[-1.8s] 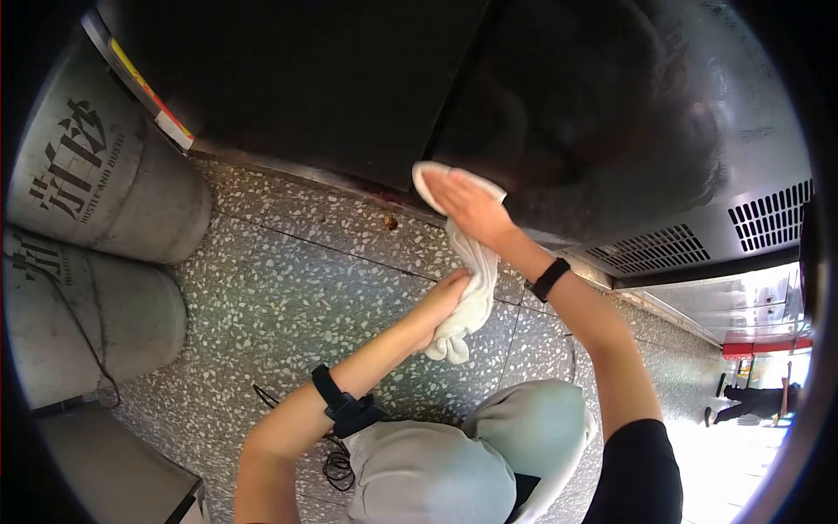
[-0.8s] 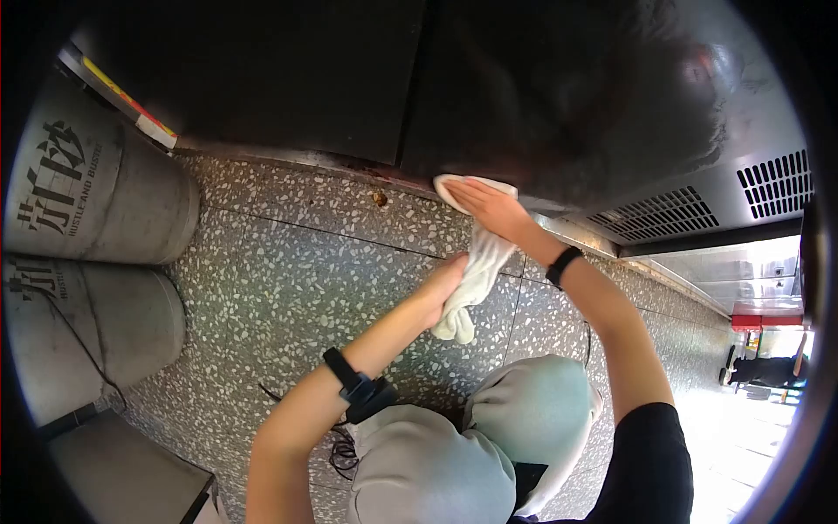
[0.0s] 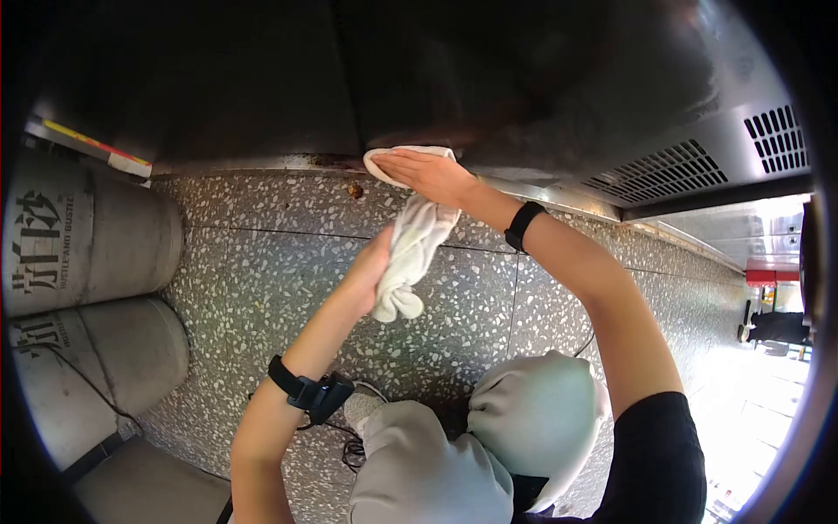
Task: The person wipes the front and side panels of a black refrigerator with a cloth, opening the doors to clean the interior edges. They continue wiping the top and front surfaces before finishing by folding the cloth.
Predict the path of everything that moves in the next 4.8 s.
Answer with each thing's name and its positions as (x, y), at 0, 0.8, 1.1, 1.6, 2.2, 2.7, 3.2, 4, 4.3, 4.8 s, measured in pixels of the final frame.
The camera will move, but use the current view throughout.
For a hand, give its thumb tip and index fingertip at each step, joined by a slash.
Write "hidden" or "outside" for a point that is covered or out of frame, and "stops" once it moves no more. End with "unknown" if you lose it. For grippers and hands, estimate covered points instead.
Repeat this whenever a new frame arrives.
white cloth: (422, 229) (473, 218) (441, 229) (431, 237) (494, 219) (522, 193) (506, 233) (535, 177) (379, 170) (68, 256)
left hand: (396, 219)/(417, 236) (473, 253)/(462, 229) (441, 256)/(437, 235) (437, 269)/(433, 242) (473, 236)/(466, 216) (522, 194)/(514, 177) (471, 269)/(465, 247) (520, 276)/(470, 152) (321, 286)/(365, 192) (29, 220)/(127, 105)
right hand: (411, 180)/(379, 161) (462, 164)/(426, 138) (452, 189)/(423, 167) (438, 195)/(411, 170) (525, 189)/(539, 173) (551, 208)/(540, 197) (533, 219)/(529, 199) (590, 59)/(511, 26) outside/(344, 49) unknown

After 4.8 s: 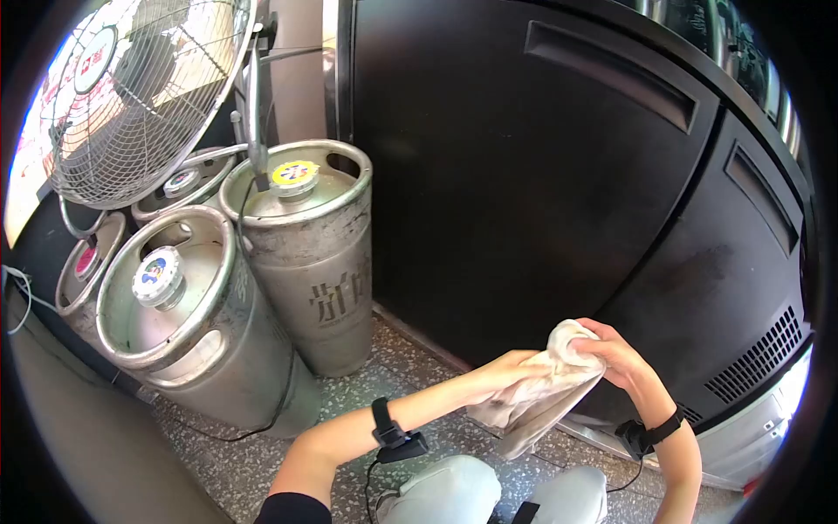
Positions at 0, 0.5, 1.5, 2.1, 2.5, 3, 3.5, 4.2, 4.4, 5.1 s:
white cloth: (547, 386) (525, 353) (525, 377) (551, 354) (522, 385) (553, 344) (638, 260) (593, 293) (614, 276) (648, 252)
left hand: (551, 372)/(558, 361) (536, 292)/(530, 279) (476, 349)/(466, 337) (523, 388)/(516, 365) (505, 347)/(509, 338) (513, 308)/(519, 298) (623, 294)/(629, 274) (608, 321)/(604, 318) (612, 318)/(608, 305) (626, 322)/(619, 299)
right hand: (577, 339)/(565, 329) (544, 381)/(522, 367) (574, 342)/(560, 340) (618, 307)/(595, 298) (554, 366)/(534, 385) (628, 317)/(608, 319) (667, 215)/(680, 192) (596, 245)/(596, 220) (640, 214)/(651, 190) (655, 200)/(665, 182)

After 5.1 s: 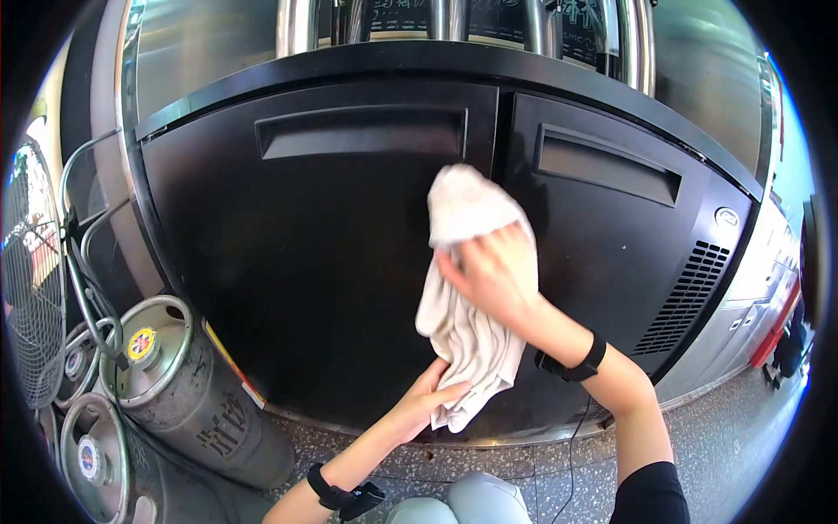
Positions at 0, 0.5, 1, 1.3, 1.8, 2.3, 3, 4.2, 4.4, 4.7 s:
white cloth: (465, 308) (462, 263) (408, 251) (483, 229) (412, 200) (604, 223) (720, 252) (676, 245) (628, 229) (510, 215)
left hand: (468, 384)/(464, 353) (457, 354)/(452, 318) (422, 337)/(420, 300) (461, 331)/(458, 293) (423, 307)/(415, 271) (588, 318)/(574, 279) (721, 277)/(709, 262) (654, 287)/(648, 260) (603, 295)/(602, 259) (470, 299)/(486, 250)
right hand: (449, 254)/(454, 229) (449, 185)/(467, 155) (360, 167)/(370, 133) (488, 136)/(519, 103) (372, 121)/(389, 83) (596, 136)/(615, 115) (739, 197)/(749, 196) (660, 166)/(669, 139) (593, 148)/(608, 115) (431, 132)/(445, 85)

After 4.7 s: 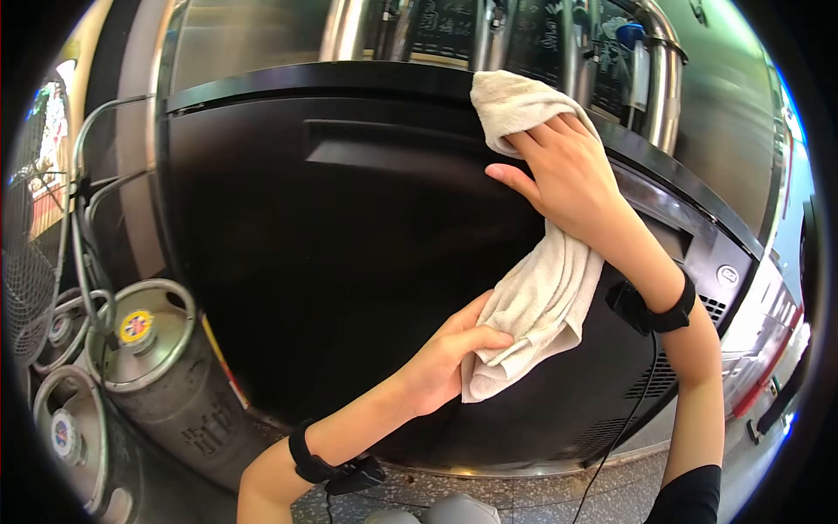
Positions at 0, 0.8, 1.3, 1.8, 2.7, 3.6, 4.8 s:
white cloth: (555, 262) (246, 211) (201, 198) (217, 258) (258, 274) (352, 262) (328, 267)
left hand: (510, 337)/(521, 290) (222, 271)/(242, 232) (180, 236)/(199, 212) (211, 300)/(214, 274) (268, 339)/(263, 293) (365, 352)/(362, 305) (353, 382)/(329, 362)
right hand: (493, 170)/(511, 126) (199, 144)/(211, 102) (164, 146)/(171, 112) (170, 213)/(177, 180) (243, 212)/(240, 181) (346, 189)/(355, 153) (313, 208)/(317, 171)

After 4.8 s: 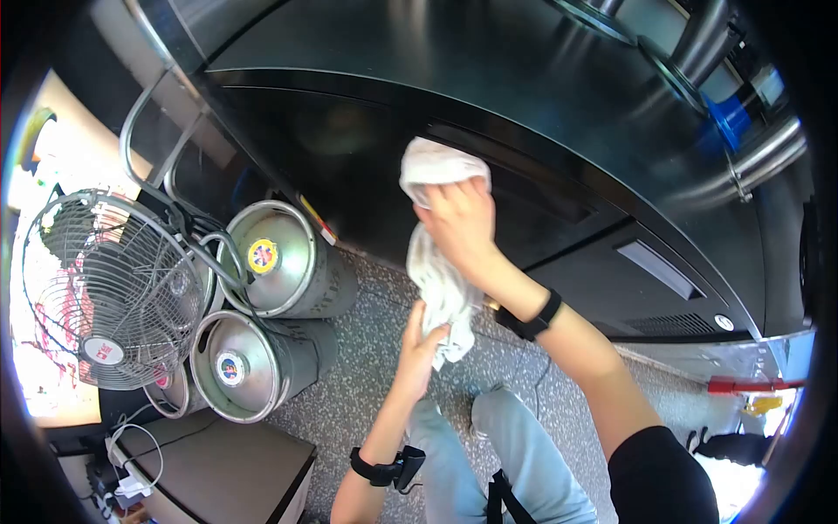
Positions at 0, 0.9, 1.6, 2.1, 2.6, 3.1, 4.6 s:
white cloth: (436, 259) (505, 248) (585, 302) (615, 288) (646, 311) (557, 266) (328, 119)
black refrigerator door: (399, 190) (399, 190) (449, 200) (448, 196) (429, 213) (403, 202) (342, 205)
left hand: (446, 330)/(431, 301) (474, 318)/(468, 307) (575, 168)/(565, 186) (574, 171)/(562, 193) (518, 225)/(541, 226) (492, 241)/(527, 249) (261, 183)/(303, 185)
right hand: (423, 209)/(424, 183) (512, 247)/(508, 220) (606, 288)/(594, 279) (647, 286)/(637, 273) (656, 332)/(654, 307) (556, 305)/(559, 265) (238, 176)/(287, 130)

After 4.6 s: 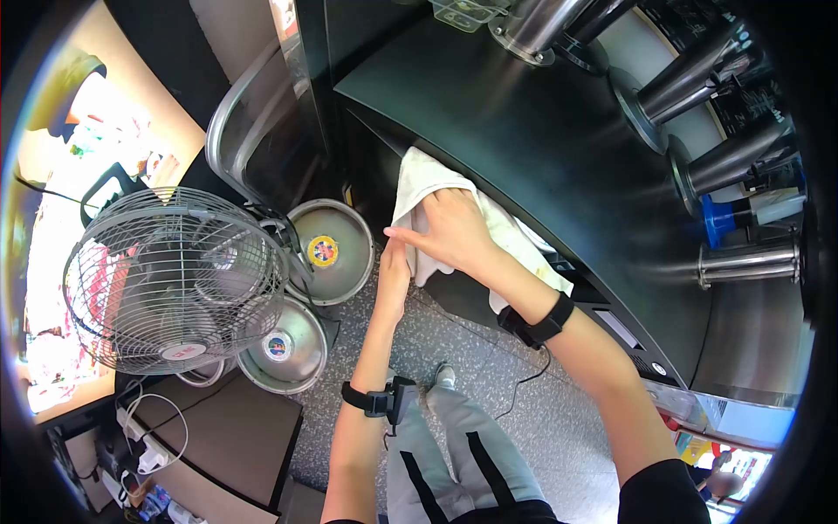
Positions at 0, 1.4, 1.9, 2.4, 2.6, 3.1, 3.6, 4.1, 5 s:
white cloth: (474, 216) (424, 242) (468, 298) (518, 377) (523, 392) (553, 396) (563, 384) (570, 371) (521, 292)
black refrigerator door: (412, 229) (420, 280) (427, 279) (434, 269) (435, 278) (491, 275) (502, 248) stops
left hand: (394, 231)/(413, 230) (398, 223)/(388, 211) (455, 321)/(442, 298) (467, 366)/(489, 361) (478, 354)/(471, 359) (550, 312)/(546, 305) (572, 265)/(567, 266) (513, 356)/(505, 359) (502, 313)/(496, 300)
right hand: (394, 235)/(427, 198) (350, 200)/(372, 155) (445, 300)/(452, 261) (517, 402)/(529, 373) (524, 417)/(532, 396) (558, 424)/(562, 412) (570, 413)/(574, 404) (573, 380)/(582, 366) (513, 290)/(531, 279)

